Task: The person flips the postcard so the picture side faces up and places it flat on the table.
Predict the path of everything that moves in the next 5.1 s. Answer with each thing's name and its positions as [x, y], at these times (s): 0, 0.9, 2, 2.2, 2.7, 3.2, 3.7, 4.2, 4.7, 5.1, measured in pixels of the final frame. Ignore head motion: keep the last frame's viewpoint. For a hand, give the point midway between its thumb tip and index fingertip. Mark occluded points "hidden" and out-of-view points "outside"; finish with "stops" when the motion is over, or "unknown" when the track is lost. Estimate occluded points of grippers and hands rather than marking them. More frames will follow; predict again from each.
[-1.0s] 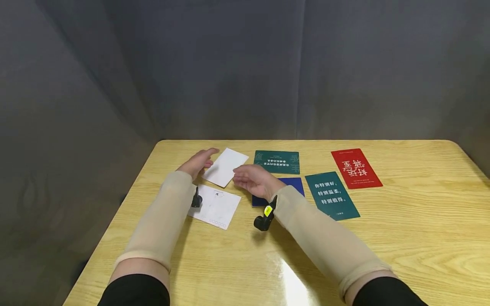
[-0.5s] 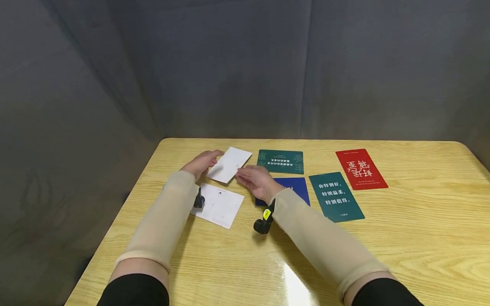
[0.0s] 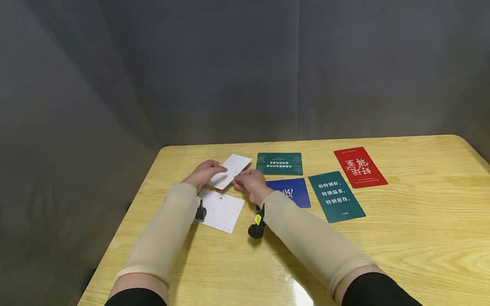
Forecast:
blue postcard with white back: [230, 171] [232, 170] [235, 164] [236, 163] [234, 154] [232, 165] stops
left hand: [226, 166] [221, 165] [224, 159] [224, 158] [224, 154] [222, 160] [223, 162] [223, 164] [222, 162] [219, 166]
right hand: [238, 175] [246, 171] [251, 166] [252, 165] [252, 160] [252, 163] [251, 169] [248, 171] [242, 174] [239, 176]

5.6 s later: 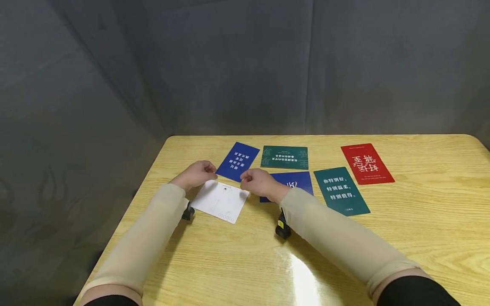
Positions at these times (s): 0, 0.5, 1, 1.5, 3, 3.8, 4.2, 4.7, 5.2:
orange postcard with white back: [220, 201] [219, 202] [221, 202] [220, 203] [222, 182] [225, 179] [225, 176] [223, 172] [222, 179]
left hand: [220, 173] [216, 190] [215, 194] [215, 196] [203, 173] [205, 171] [204, 172] [204, 168] [204, 173]
right hand: [242, 181] [244, 192] [239, 197] [239, 198] [248, 179] stops

